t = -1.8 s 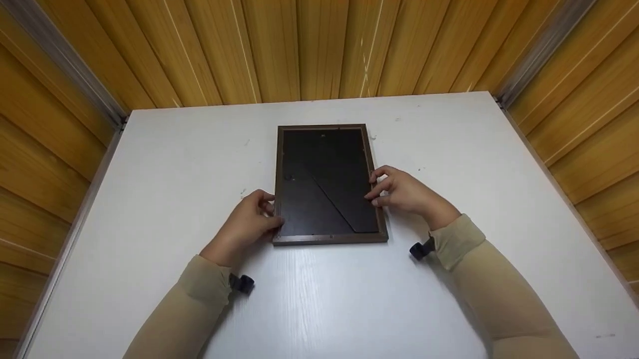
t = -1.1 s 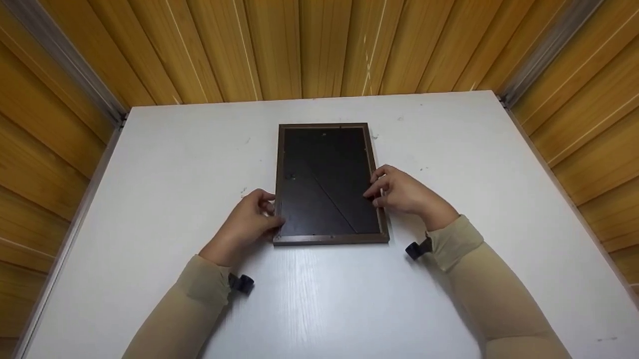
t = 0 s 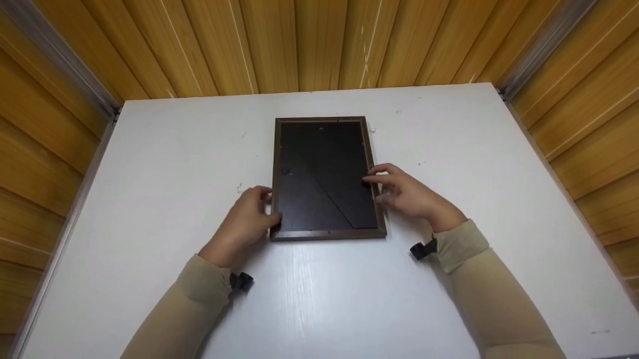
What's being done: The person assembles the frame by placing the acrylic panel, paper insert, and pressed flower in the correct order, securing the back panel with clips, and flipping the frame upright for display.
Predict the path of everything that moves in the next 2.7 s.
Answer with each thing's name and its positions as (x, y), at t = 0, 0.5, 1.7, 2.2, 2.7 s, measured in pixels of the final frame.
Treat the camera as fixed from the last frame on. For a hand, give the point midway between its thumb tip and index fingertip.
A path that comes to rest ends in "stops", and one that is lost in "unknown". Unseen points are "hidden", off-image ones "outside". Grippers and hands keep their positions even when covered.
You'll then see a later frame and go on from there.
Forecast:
left hand: (281, 205) (296, 207) stops

